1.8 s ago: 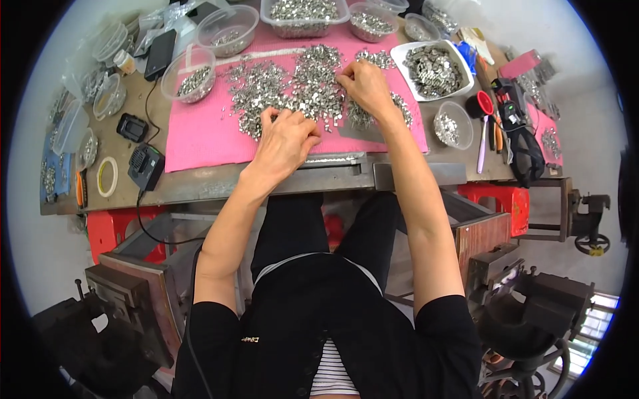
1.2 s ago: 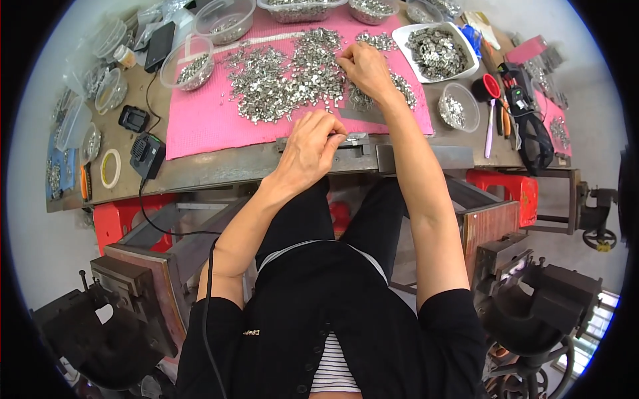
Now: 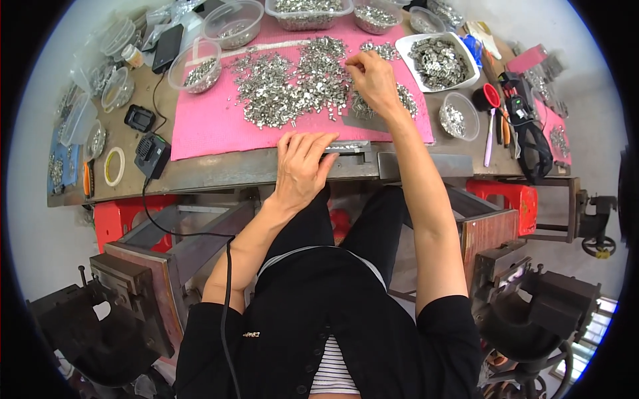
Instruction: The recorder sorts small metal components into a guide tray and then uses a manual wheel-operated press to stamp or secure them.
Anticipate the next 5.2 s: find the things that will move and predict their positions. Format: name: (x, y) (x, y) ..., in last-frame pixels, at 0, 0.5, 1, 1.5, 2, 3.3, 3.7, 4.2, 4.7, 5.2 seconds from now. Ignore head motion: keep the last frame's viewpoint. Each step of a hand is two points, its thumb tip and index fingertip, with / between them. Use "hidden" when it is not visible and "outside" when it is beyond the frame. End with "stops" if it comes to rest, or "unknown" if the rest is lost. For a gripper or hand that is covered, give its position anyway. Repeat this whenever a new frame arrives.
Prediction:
left hand: (334, 155)/(335, 135) (333, 156)/(332, 134) (333, 155)/(331, 131) (334, 155)/(331, 127) (334, 154)/(329, 122) (336, 155)/(335, 136) (345, 151)/(343, 134) (345, 152)/(342, 128) (340, 147)/(341, 130) (358, 108)/(358, 102)
right hand: (349, 66)/(350, 61) (352, 99)/(345, 96) (353, 143)/(343, 131) (354, 150)/(339, 129) (348, 157)/(331, 128) (376, 124)/(378, 119) (366, 147)/(368, 140) (363, 147)/(366, 142) (365, 154)/(362, 147) (387, 135)/(384, 129)

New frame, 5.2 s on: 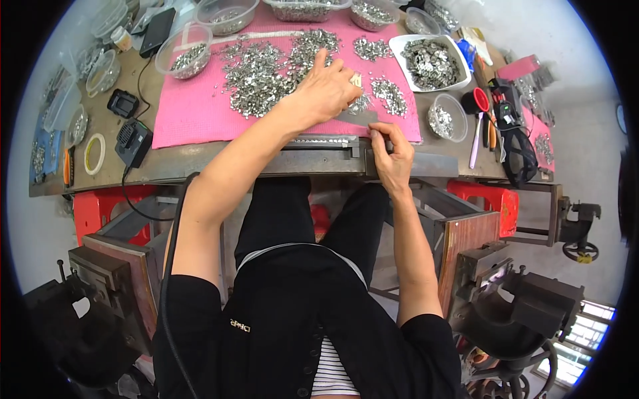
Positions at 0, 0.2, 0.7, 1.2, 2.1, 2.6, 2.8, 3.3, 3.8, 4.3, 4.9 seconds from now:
left hand: (345, 103)/(346, 97) (341, 102)/(343, 97) (323, 113)/(322, 108) (328, 137)/(325, 133) (324, 148)/(328, 125) (323, 149)/(328, 122) (323, 148)/(327, 124) (325, 148)/(329, 122) (324, 147)/(328, 121) (323, 149)/(328, 123) (324, 144)/(323, 120)
right hand: (373, 131)/(372, 125) (372, 130)/(371, 124) (345, 111)/(349, 107) (346, 105)/(349, 103) (346, 135)/(351, 134) (344, 140)/(347, 137) (343, 140)/(343, 135) (346, 104)/(348, 103) (343, 140)/(346, 136) (342, 141)/(342, 137) (347, 147)/(349, 139)

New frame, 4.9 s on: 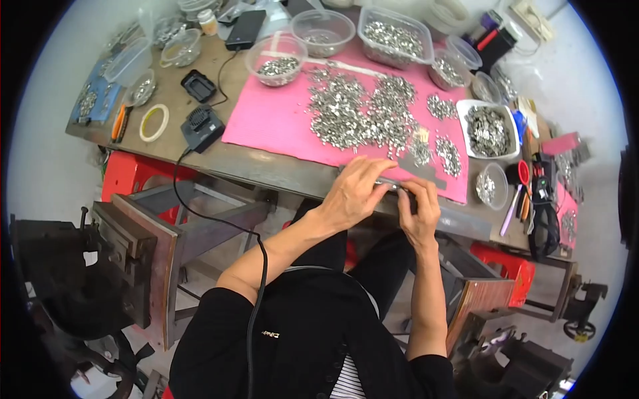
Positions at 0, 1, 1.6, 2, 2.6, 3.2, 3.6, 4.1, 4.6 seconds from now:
left hand: (384, 184)/(390, 163) (327, 96)/(328, 88) (320, 90)/(319, 86) (349, 123)/(350, 117) (351, 135)/(355, 130) (325, 147)/(326, 142) (324, 149)/(324, 143) (355, 168)/(356, 164) (360, 175)/(362, 169)
right hand: (401, 191)/(406, 184) (355, 94)/(357, 89) (373, 124)/(374, 121) (381, 154)/(383, 150) (386, 158)/(388, 154) (374, 177)/(377, 173) (374, 178)/(375, 173) (375, 152)/(379, 150) (376, 156)/(377, 150)

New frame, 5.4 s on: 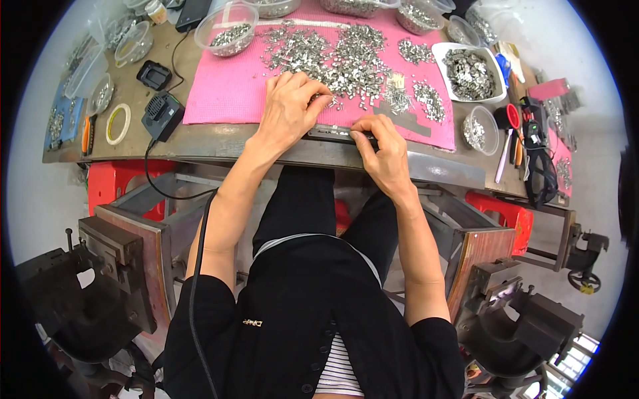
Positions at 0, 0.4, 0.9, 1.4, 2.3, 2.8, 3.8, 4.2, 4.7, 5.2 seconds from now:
left hand: (327, 101)/(325, 94) (303, 114)/(302, 109) (304, 115)/(304, 108) (333, 125)/(333, 120) (347, 136)/(349, 130) (347, 137)/(349, 129) (322, 99)/(319, 95) (305, 105)/(304, 101) (313, 111)/(311, 106) (313, 106)/(312, 102)
right hand: (355, 134)/(359, 128) (354, 135)/(356, 131) (344, 103)/(344, 98) (360, 105)/(362, 102) (369, 123)/(373, 118) (362, 135)/(366, 130) (340, 93)/(339, 87) (357, 113)/(359, 108) (367, 125)/(371, 123) (367, 134)/(370, 130)

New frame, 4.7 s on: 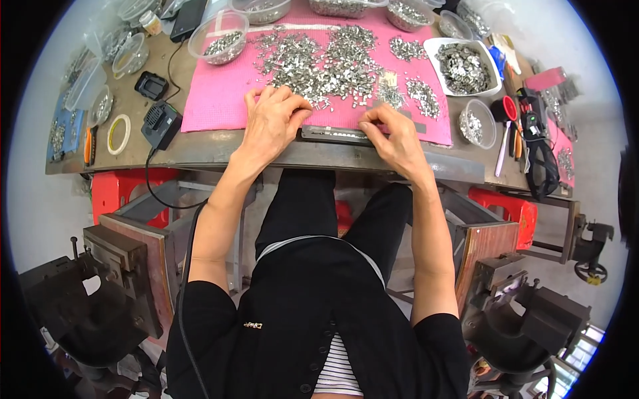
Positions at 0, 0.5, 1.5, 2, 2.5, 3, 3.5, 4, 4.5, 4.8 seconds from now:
long steel guide tray (hinged jig): (341, 136) (341, 136) (341, 136) (369, 138) (348, 134) (478, 235) (497, 282) (507, 285) (502, 286) (507, 282)
left hand: (308, 113)/(306, 109) (307, 109)/(306, 105) (354, 132)/(354, 127) (354, 140)/(356, 133) (314, 141)/(307, 110) (459, 209)/(471, 196) (508, 266)/(514, 267) (496, 291)/(508, 271) (479, 297)/(503, 272) (482, 299)/(504, 278)
right hand: (362, 125)/(366, 122) (362, 134)/(364, 129) (396, 127)/(395, 121) (385, 131)/(387, 124) (379, 154)/(385, 126) (468, 267)/(486, 259) (476, 278)/(482, 296) outside outside outside

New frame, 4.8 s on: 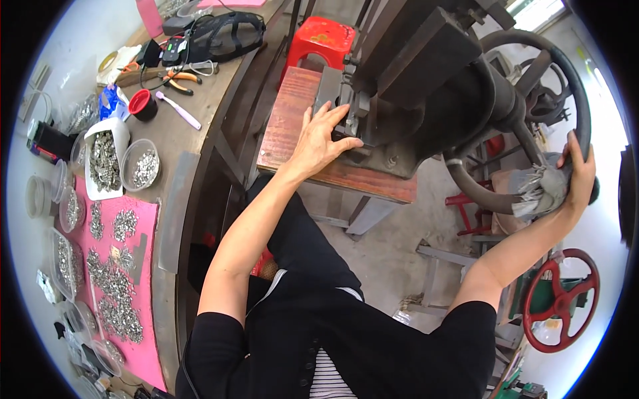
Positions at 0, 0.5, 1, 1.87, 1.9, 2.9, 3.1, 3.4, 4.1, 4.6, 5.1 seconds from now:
long steel guide tray (hinged jig): (345, 108) (346, 105) (345, 104) (345, 104) (345, 104) (361, 133) (335, 139) (219, 206) (157, 288) (154, 295) (159, 299)
left hand: (359, 146)/(344, 105) (356, 140)/(349, 118) (356, 141)/(343, 108) (358, 141)/(345, 109) (358, 142)/(344, 109) (345, 140)/(346, 121) (319, 151)/(311, 135) (222, 223)/(204, 218) (160, 299)/(149, 295) (162, 319)/(147, 318) (171, 335)/(168, 323)
right hand: (571, 131)/(569, 139) (578, 107)/(576, 117) (578, 107)/(575, 117) (573, 95)/(574, 108) (574, 101)/(574, 111) (584, 94)/(596, 88) (475, 131)/(489, 104) (249, 180)/(231, 162) (174, 272)/(146, 257) (167, 267)/(146, 251) (166, 270)/(148, 256)

